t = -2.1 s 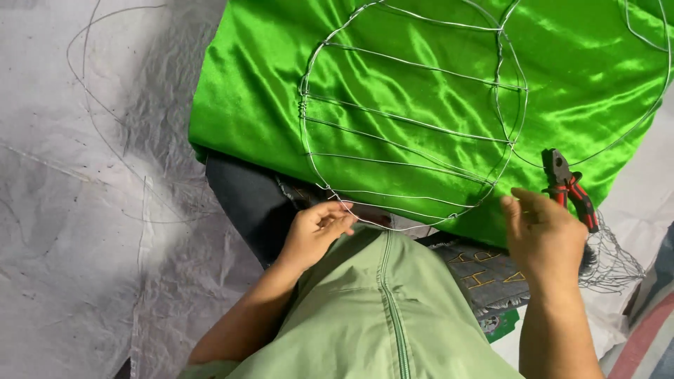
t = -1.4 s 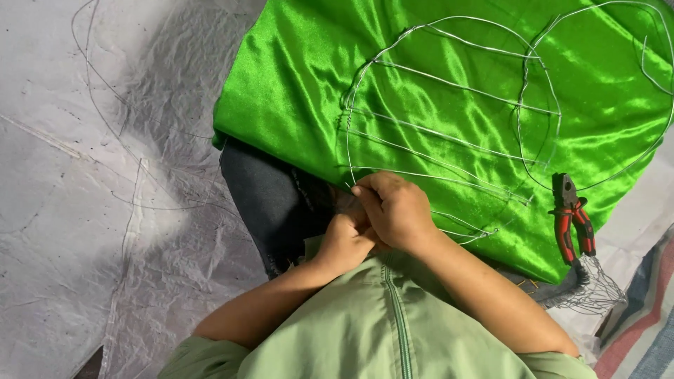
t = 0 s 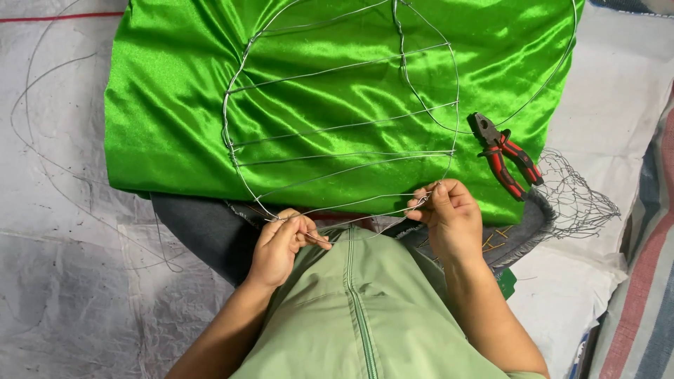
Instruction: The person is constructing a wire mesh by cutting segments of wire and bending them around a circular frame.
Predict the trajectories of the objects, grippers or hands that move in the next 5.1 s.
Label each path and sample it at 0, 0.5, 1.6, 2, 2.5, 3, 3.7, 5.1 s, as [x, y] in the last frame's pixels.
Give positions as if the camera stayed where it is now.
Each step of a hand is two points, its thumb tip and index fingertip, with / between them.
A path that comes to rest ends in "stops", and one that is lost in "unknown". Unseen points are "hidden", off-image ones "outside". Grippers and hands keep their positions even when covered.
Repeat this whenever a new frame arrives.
round wire frame with cross wires: [343, 105] [342, 108] [339, 122] [341, 123] [336, 129] [339, 130] [340, 126] [341, 122]
left hand: [293, 214]/[303, 229] [300, 219]/[309, 233] [277, 227]/[304, 239] [270, 222]/[298, 236] [259, 221]/[288, 239] [273, 225]/[292, 228] [265, 222]/[255, 238] [424, 144]/[415, 158]
right hand: [441, 183]/[432, 187] [453, 174]/[443, 174] [455, 173]/[440, 178] [458, 173]/[439, 181] [446, 181]/[430, 185] [440, 176]/[433, 170] [445, 185]/[439, 172] [444, 176]/[439, 174]

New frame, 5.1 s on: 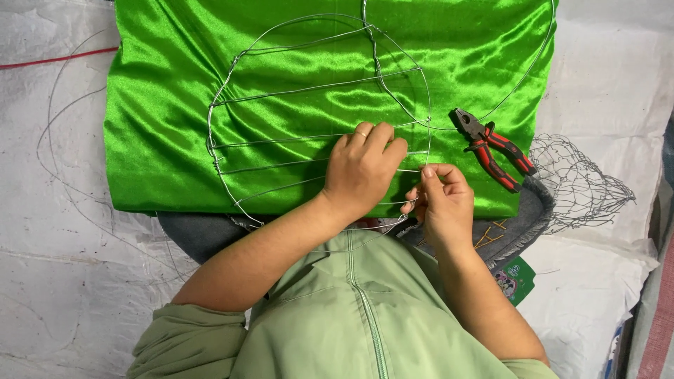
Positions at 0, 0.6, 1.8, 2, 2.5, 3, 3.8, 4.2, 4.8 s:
round wire frame with cross wires: [320, 128] [323, 132] [317, 131] [318, 130] [313, 128] [315, 112] [314, 112] [313, 104] [311, 99]
left hand: [398, 141]/[392, 156] [416, 211]/[399, 170] [408, 191]/[399, 186] [401, 189]/[402, 187] [229, 236]/[244, 233] [270, 215]/[275, 214] [263, 212]/[266, 206] [251, 201]/[253, 193] [245, 199]/[246, 191]
right hand: [431, 170]/[426, 168] [435, 169]/[432, 172] [417, 190]/[414, 178] [420, 183]/[415, 176] [404, 207]/[406, 190] [400, 201]/[403, 192] [430, 148]/[427, 149] [426, 153]/[425, 147] [418, 157]/[411, 144]

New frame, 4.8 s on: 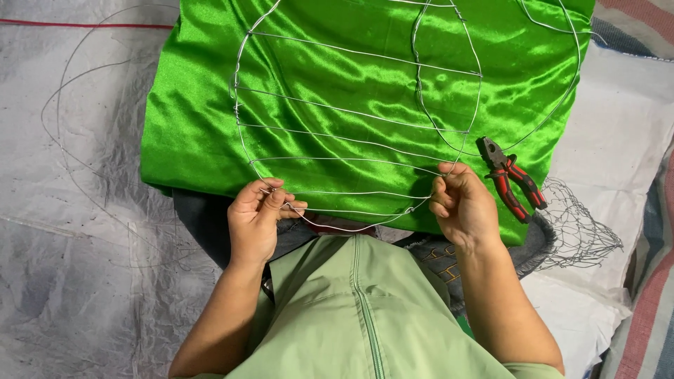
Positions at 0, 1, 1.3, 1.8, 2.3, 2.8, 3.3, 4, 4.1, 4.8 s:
round wire frame with cross wires: [358, 105] [380, 83] [376, 85] [370, 85] [361, 81] [361, 85] [357, 87] [363, 87] stops
red and black pliers: [508, 176] [508, 176] [508, 176] [508, 176] [508, 176] [508, 176] [508, 176] [506, 167] [509, 169] [447, 229]
left hand: [277, 190]/[278, 183] [421, 184]/[425, 161] [406, 178]/[417, 170] [401, 179]/[405, 178] [402, 177]/[402, 170] [401, 178]/[406, 170] [391, 179]/[411, 165] [383, 179]/[409, 168] [384, 179]/[409, 168] [390, 177]/[409, 167]
right hand: [448, 176]/[443, 163] [423, 173]/[416, 165] [419, 174]/[407, 166] [414, 172]/[402, 167] [411, 172]/[401, 166] [409, 171]/[398, 173] [412, 167]/[402, 170] [495, 178]/[521, 153] [502, 179]/[527, 153] [441, 248]/[431, 242]

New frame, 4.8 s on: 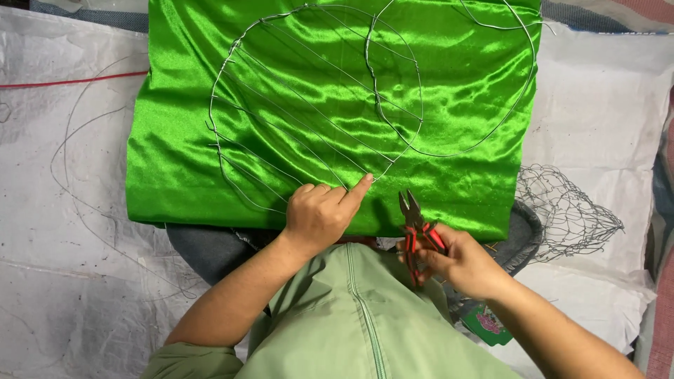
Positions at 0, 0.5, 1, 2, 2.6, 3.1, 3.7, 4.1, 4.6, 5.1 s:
red and black pliers: [419, 234] [408, 207] [408, 205] [411, 206] [412, 208] [425, 212] [419, 203] [418, 204] stops
right hand: [416, 254]/[407, 248] [409, 226]/[409, 218] [411, 223]/[403, 200] [412, 226]/[419, 226] [405, 224]/[416, 239] [428, 227]/[427, 224] [425, 214]/[429, 202] [423, 217]/[426, 206] [411, 222]/[419, 222] [420, 225]/[431, 231]

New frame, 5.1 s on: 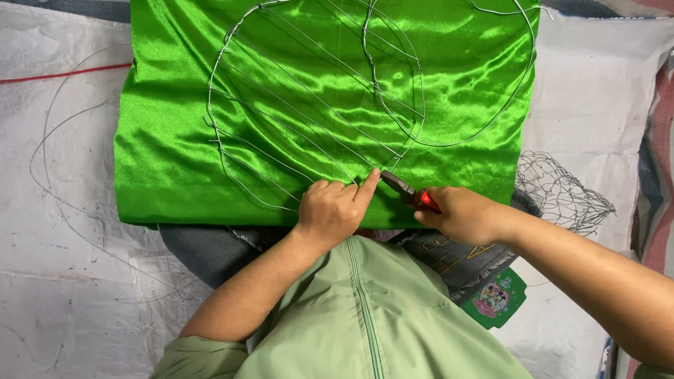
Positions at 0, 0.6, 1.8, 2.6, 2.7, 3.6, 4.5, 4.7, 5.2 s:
round wire frame with cross wires: [316, 103] [315, 102] [307, 98] [306, 100] [306, 99] [307, 106] [300, 106] [297, 106] [293, 105]
red and black pliers: [419, 198] [431, 213] [474, 184] stops
left hand: [355, 186]/[379, 169] [350, 185]/[366, 172] [275, 120]/[276, 117] [272, 118]/[268, 119] [272, 115]/[262, 119] [220, 95]/[215, 92] [203, 137]/[207, 132] [200, 137]/[206, 133] [194, 136]/[204, 138]
right hand: [420, 214]/[431, 220] [436, 225]/[441, 236] [314, 174]/[318, 148] [314, 169]/[307, 156] [317, 170]/[306, 155] [324, 173]/[310, 157] [317, 179]/[306, 170] [309, 187]/[300, 178] [303, 195]/[300, 188]

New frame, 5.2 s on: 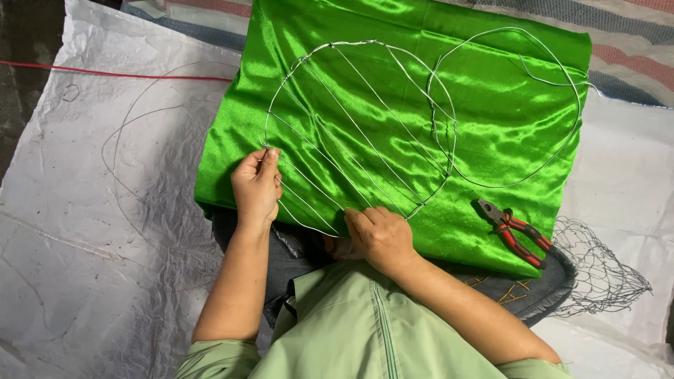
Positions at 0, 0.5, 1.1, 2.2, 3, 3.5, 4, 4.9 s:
round wire frame with cross wires: [360, 138] [345, 123] [331, 140] [355, 142] [347, 146] [347, 146] [339, 158] [351, 191]
left hand: [271, 150]/[277, 153] [233, 128]/[248, 125] [239, 74]/[241, 59] [291, 109]/[282, 110] [268, 87]/[269, 90] [269, 82]/[266, 87] [264, 106]/[261, 90] [294, 136]/[299, 115]
right hand: [354, 217]/[353, 209] [444, 150]/[465, 130] [422, 195]/[411, 191] [423, 199]/[420, 200] [430, 200]/[427, 201] [430, 200]/[427, 201] [448, 183]/[461, 178] [313, 130]/[326, 133]

